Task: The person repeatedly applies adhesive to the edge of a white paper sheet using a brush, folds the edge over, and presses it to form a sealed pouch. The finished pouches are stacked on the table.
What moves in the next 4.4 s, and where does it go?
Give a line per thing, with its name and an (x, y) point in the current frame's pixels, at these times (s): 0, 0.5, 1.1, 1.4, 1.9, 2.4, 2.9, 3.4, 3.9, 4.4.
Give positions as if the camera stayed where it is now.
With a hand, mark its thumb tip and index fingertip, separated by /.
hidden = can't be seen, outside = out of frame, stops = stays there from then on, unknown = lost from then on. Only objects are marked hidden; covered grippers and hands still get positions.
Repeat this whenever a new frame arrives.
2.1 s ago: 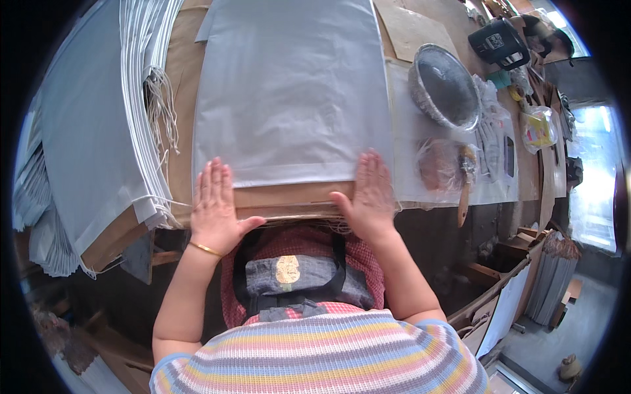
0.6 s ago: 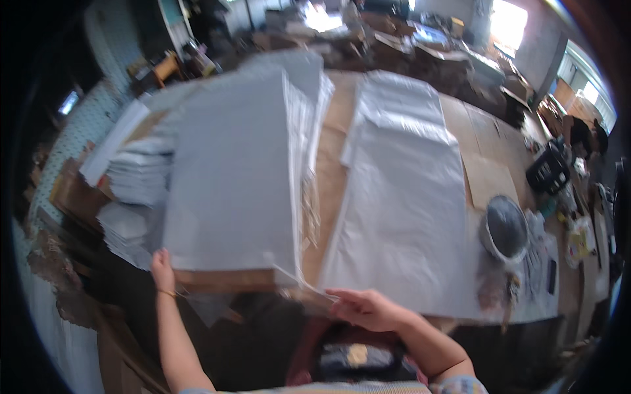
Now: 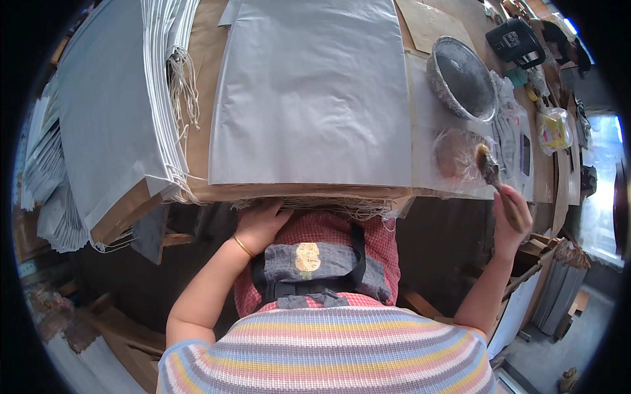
wooden-handled glue brush: (495, 182) (319, 167) (398, 161) (422, 150) (486, 168) stops
white string: hidden (305, 219) (309, 198) (313, 197) (341, 247) (331, 165) (322, 162) (325, 163) hidden hidden
left hand: (281, 219)/(287, 209) (262, 231)/(264, 223) (248, 211)/(246, 209) (247, 210)/(243, 211) (271, 284)/(272, 286) (222, 170)/(220, 167) (226, 162)/(223, 162) (238, 176)/(250, 158) (246, 167)/(240, 163) (306, 209)/(287, 150)
right hand: (499, 194)/(502, 188) (328, 157)/(326, 163) (395, 145)/(403, 159) (449, 137)/(439, 143) (429, 214)/(422, 195) (424, 180)/(421, 174) (405, 169)/(408, 168) (397, 178)/(409, 172) (386, 159)/(391, 160) (318, 189)/(337, 144)

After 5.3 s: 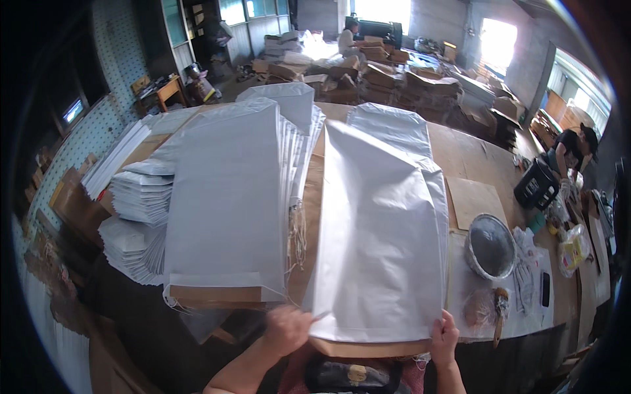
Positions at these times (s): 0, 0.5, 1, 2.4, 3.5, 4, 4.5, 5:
wooden-handled glue brush: (500, 313) (500, 313) (497, 313) (468, 294) (370, 312) (428, 317) (501, 297) (498, 311)
white paper bag: (380, 236) (218, 198) (253, 217) stops
white string: hidden hidden hidden hidden hidden (359, 338) (357, 339) (340, 345)
left hand: (306, 315)/(300, 322) (156, 266)/(157, 275) (290, 315)/(286, 295) (341, 337)/(343, 328) (320, 332)/(319, 330) (314, 333)/(315, 331) (316, 334)/(315, 333) (320, 347)/(321, 344)
right hand: (434, 321)/(435, 310) (281, 288)/(278, 265) (501, 329)/(499, 312) (483, 289)/(486, 286) (365, 316)/(366, 311) (428, 313)/(429, 315) (501, 314)/(502, 304) (366, 351)/(362, 343)

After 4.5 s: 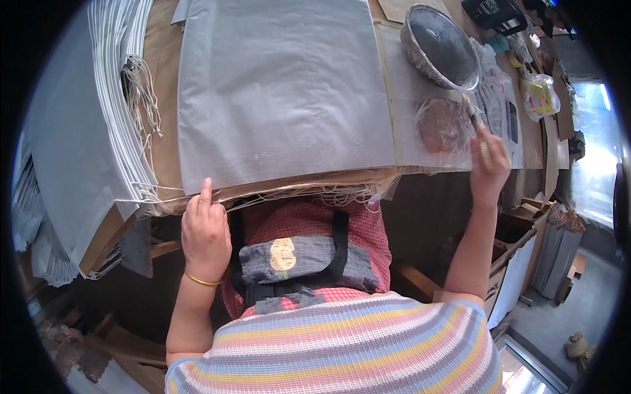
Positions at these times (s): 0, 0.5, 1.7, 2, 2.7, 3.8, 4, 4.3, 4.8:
wooden-handled glue brush: (476, 120) (471, 138) stops
white paper bag: (281, 84) (281, 84) (281, 84) (281, 84) (282, 72) (273, 60) (273, 62) (270, 64) (275, 53)
white string: (276, 198) (259, 214) (290, 149) (291, 152) (300, 153) hidden hidden hidden hidden
left hand: (221, 214)/(218, 215) (232, 232)/(231, 229) (202, 166)/(202, 164) (193, 174)/(190, 165) (213, 187)/(224, 164) (211, 169)/(206, 167) (213, 160)/(203, 160) (275, 203)/(245, 145) (214, 177)/(179, 147)
right hand: (477, 144)/(478, 130) (298, 207)/(290, 196) (376, 146)/(377, 142) (380, 154)/(390, 147) (375, 161)/(390, 157) (361, 136)/(364, 136) (364, 134)/(367, 119) (285, 181)/(297, 128) (384, 137)/(391, 120)

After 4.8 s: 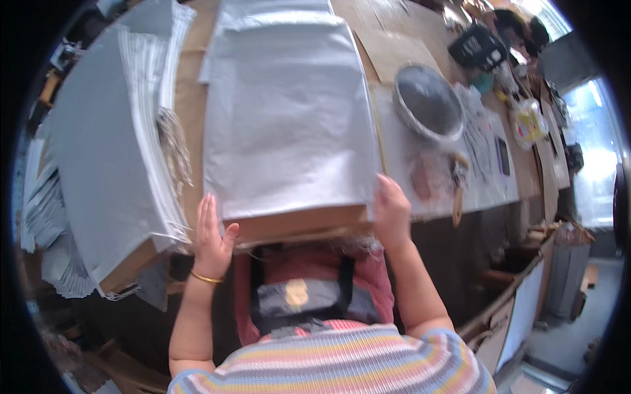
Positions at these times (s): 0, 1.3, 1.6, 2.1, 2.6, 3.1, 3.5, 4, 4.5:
wooden-handled glue brush: (459, 185) hidden (458, 193) (377, 219) (316, 204) (407, 181) (458, 186) stops
white paper bag: (289, 123) (100, 159) stops
white string: hidden hidden hidden (283, 261) (285, 245) (291, 239) (299, 276) (312, 251) (292, 207)
left hand: (237, 227)/(207, 197) (101, 271)/(96, 270) (259, 274)/(259, 270) (250, 278)/(250, 277) (241, 254)/(238, 253) (231, 256)/(229, 256) (247, 314)/(252, 317) (178, 252)/(178, 253) (193, 218)/(193, 222)
right hand: (381, 193)/(387, 177) (406, 211)/(393, 201) (461, 208)/(453, 190) (385, 207)/(384, 207) (313, 192)/(322, 201) (431, 164)/(419, 168) (436, 219)/(430, 201) (417, 252)/(411, 244) (372, 203)/(374, 200)

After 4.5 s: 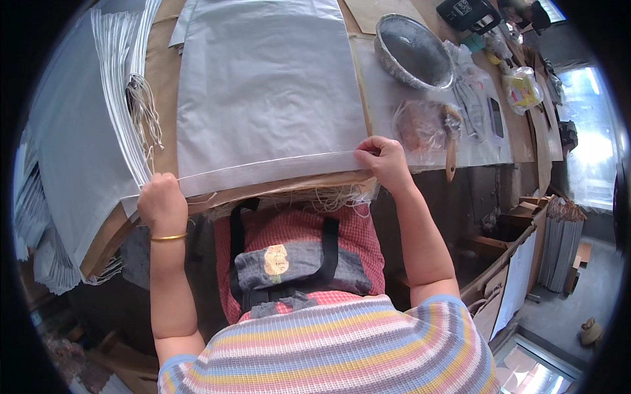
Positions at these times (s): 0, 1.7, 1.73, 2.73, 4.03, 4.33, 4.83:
white paper bag: (268, 87) (267, 79) (262, 78) (271, 72) (79, 139) stops
stack of white paper bags: hidden hidden hidden outside outside outside (243, 25)
left hand: (165, 184)/(167, 188) (216, 195)/(209, 176) (212, 189)/(206, 175) (203, 184)/(172, 165) (93, 249)/(82, 241) (203, 226)/(200, 214) (210, 213)/(185, 184)
right hand: (357, 154)/(359, 151) (348, 153)/(349, 149) (347, 149)/(349, 147) (389, 145)/(390, 126) (286, 40)/(275, 21) (290, 29)/(287, 23) (330, 135)/(326, 129)

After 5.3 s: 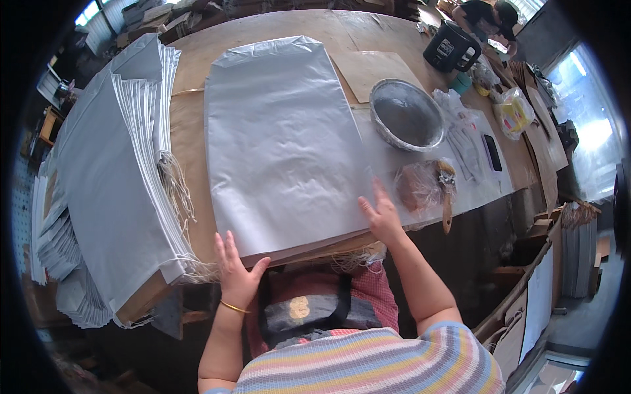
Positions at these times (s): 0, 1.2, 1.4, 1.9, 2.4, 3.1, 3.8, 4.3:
wooden-handled glue brush: (447, 192) (431, 121) (424, 121) (436, 138) (267, 234) (341, 208) (440, 187) (433, 188)
stack of white paper bags: (284, 148) (287, 164) stops
white string: hidden hidden hidden (295, 271) (282, 264) (292, 262) (289, 268) (301, 262)
left hand: (261, 260)/(229, 233) (272, 278)/(269, 267) (275, 272)/(271, 261) (268, 286)/(268, 286) (249, 273)/(247, 273) (247, 273)/(247, 269) (249, 281)/(247, 283) (206, 273)/(203, 273)
right hand: (364, 201)/(374, 180) (428, 107)/(435, 119) (420, 107)/(433, 113) (461, 142)/(453, 138) (279, 242)/(275, 235) (350, 203)/(354, 206) (455, 198)/(446, 185) (392, 246)/(384, 240)

